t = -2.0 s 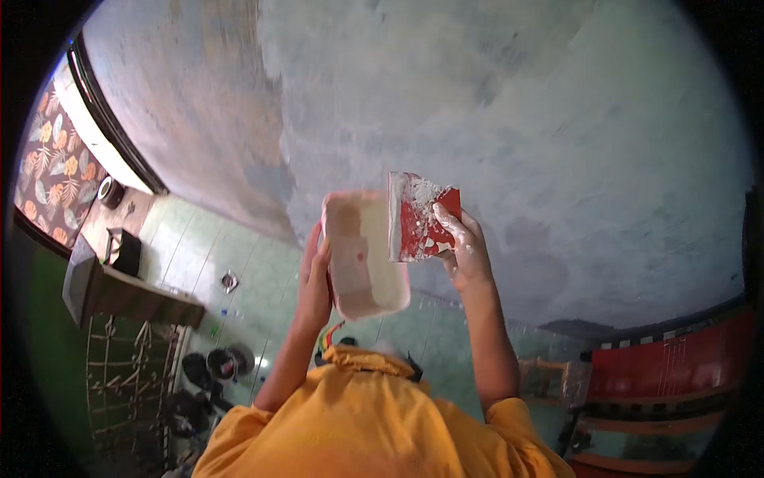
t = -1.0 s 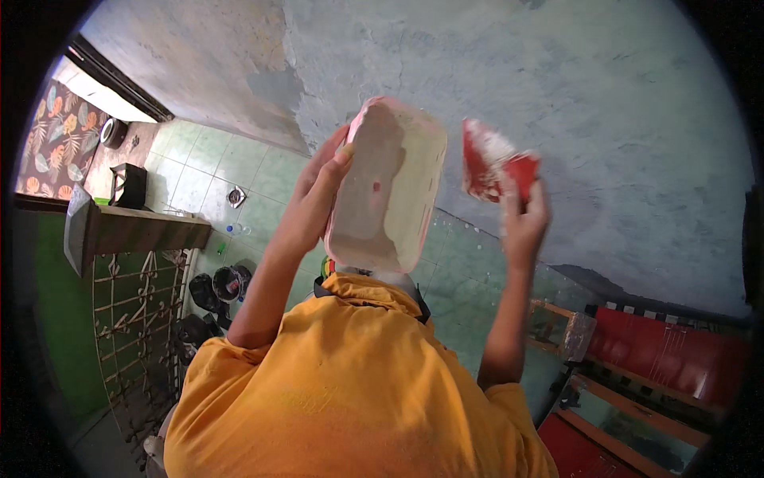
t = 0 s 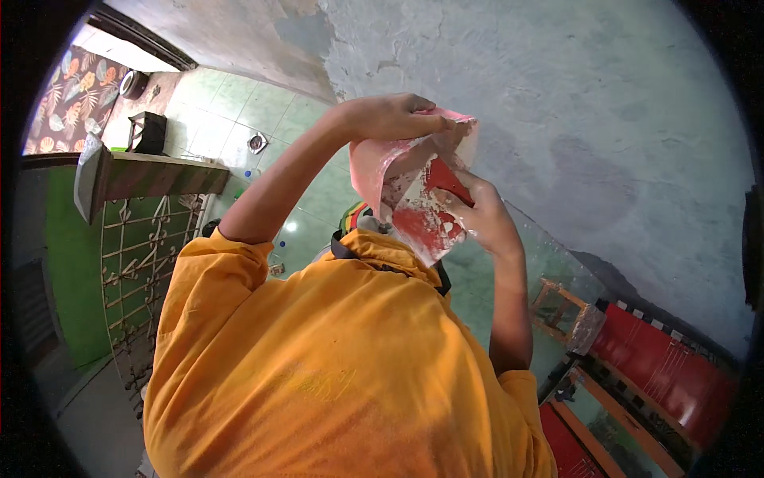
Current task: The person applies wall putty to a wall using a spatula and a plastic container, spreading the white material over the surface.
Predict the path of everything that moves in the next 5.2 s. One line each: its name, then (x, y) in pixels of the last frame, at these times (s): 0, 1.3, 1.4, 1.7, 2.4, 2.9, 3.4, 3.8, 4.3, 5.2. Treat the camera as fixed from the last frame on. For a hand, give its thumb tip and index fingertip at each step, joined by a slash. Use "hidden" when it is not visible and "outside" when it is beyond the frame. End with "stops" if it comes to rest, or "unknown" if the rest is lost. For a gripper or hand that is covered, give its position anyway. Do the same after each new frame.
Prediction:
pink plastic putty container: (406, 161) hidden hidden hidden hidden (395, 135) (388, 91) (402, 112) hidden hidden
red putty spatula: (430, 209) hidden hidden hidden hidden outside (534, 95) hidden hidden hidden

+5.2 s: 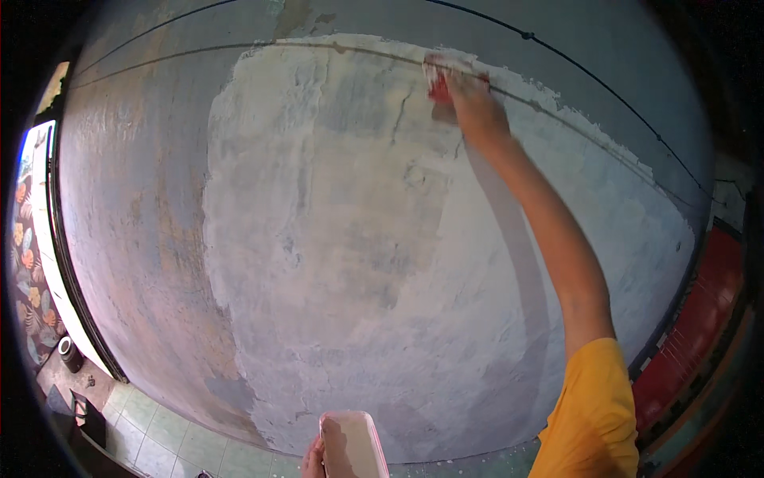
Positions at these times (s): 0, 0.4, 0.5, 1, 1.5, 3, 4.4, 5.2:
red putty spatula: (450, 76) (452, 79) (436, 63) (425, 58) (423, 56) (387, 217) (425, 59) (372, 263)
right hand: (461, 93)/(449, 70) (459, 81)/(444, 66) (448, 74)/(437, 59) (439, 69)/(426, 50) (426, 65)/(422, 50) (404, 223)/(388, 205) (439, 66)/(427, 51) (377, 279)/(365, 258)

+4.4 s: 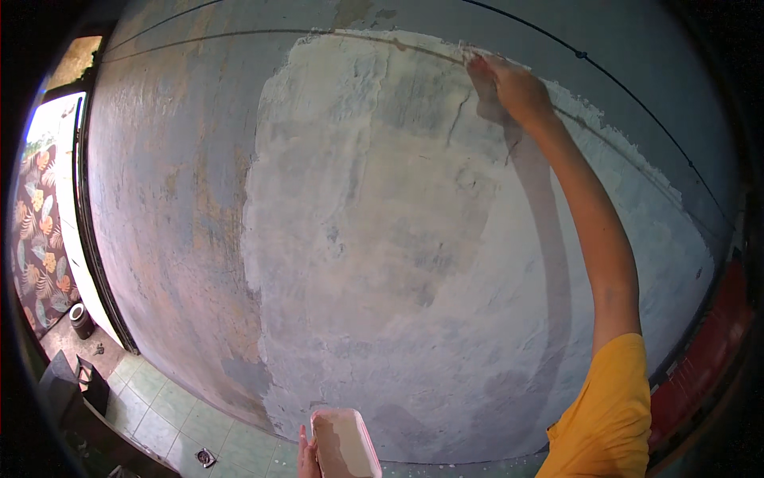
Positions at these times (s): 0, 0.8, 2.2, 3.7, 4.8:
pink plastic putty container: hidden hidden (436, 459) (471, 464) (458, 456)
red putty spatula: (480, 62) (412, 259) (458, 451) (474, 442) (473, 449)
right hand: (493, 70)/(482, 54) (415, 275)/(406, 253) (459, 457)/(457, 446) (476, 448)/(474, 437) (475, 449)/(474, 438)

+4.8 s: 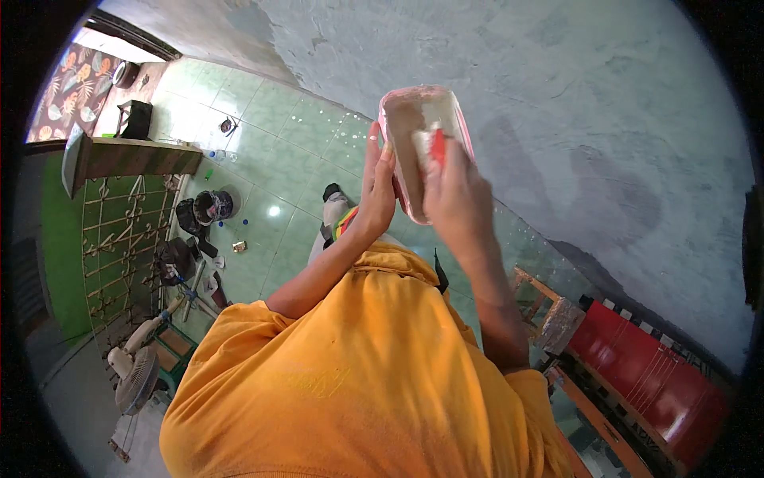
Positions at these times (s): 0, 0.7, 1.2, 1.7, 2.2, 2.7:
pink plastic putty container: (420, 149) (421, 152) (401, 129) (381, 95) (368, 78) (358, 84)
red putty spatula: (433, 148) (424, 122) (427, 105) (411, 73) (357, 67) (388, 84)
left hand: (383, 143)/(387, 121) (377, 141)/(375, 118) (357, 118)/(356, 99) (328, 77)/(344, 67) (326, 58)/(344, 47) (325, 61)/(343, 51)
right hand: (436, 149)/(448, 132) (427, 135)/(437, 118) (429, 114)/(437, 96) (416, 66)/(433, 59) (357, 61)/(376, 48) (406, 76)/(410, 78)

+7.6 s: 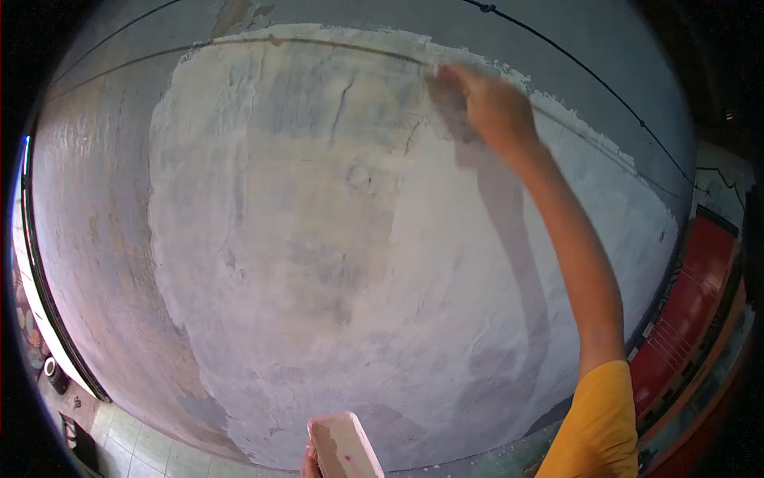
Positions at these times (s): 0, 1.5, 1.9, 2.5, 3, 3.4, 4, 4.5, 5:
pink plastic putty container: hidden hidden (335, 459) (355, 451) (410, 455) (435, 459) (446, 456) (443, 458) (421, 466)
red putty spatula: (450, 76) (353, 56) (323, 274) (425, 411) (443, 451) (460, 424) (483, 425) (476, 449) (461, 477)
right hand: (468, 97)/(452, 76) (367, 71)/(364, 63) (345, 286)/(339, 271) (438, 402)/(431, 399) (436, 461)/(436, 439) (471, 431)/(466, 423) (485, 413)/(482, 405) (474, 438)/(468, 438) (460, 464)/(448, 467)

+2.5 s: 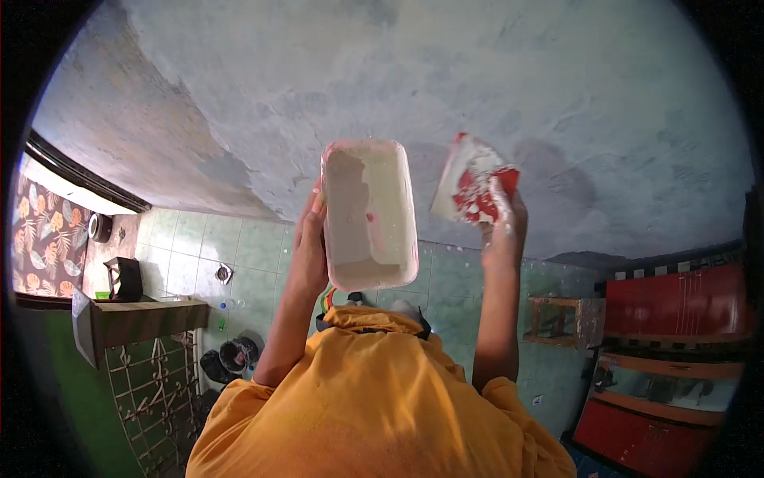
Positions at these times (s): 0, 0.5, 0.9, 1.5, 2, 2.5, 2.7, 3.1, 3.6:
pink plastic putty container: (369, 214) (437, 238) (465, 256) (479, 256) (473, 256) (445, 254) (436, 249) (435, 253) (407, 281)
red putty spatula: (474, 182) (477, 247) (506, 217) (532, 234) (511, 260) (481, 289) (475, 287) (478, 267) (735, 158)
left hand: (315, 194)/(337, 177) (393, 220)/(402, 204) (428, 231)/(429, 210) (504, 228)/(461, 187) (508, 220)/(471, 206) (463, 219)/(443, 221) (442, 215)/(432, 216) (417, 227)/(416, 214) (353, 265)/(379, 246)
right hand: (495, 175)/(487, 168) (464, 256)/(475, 225) (514, 233)/(512, 219) (541, 220)/(541, 207) (515, 244)/(507, 241) (487, 271)/(473, 268) (485, 268)/(470, 264) (494, 257)/(481, 247) unknown

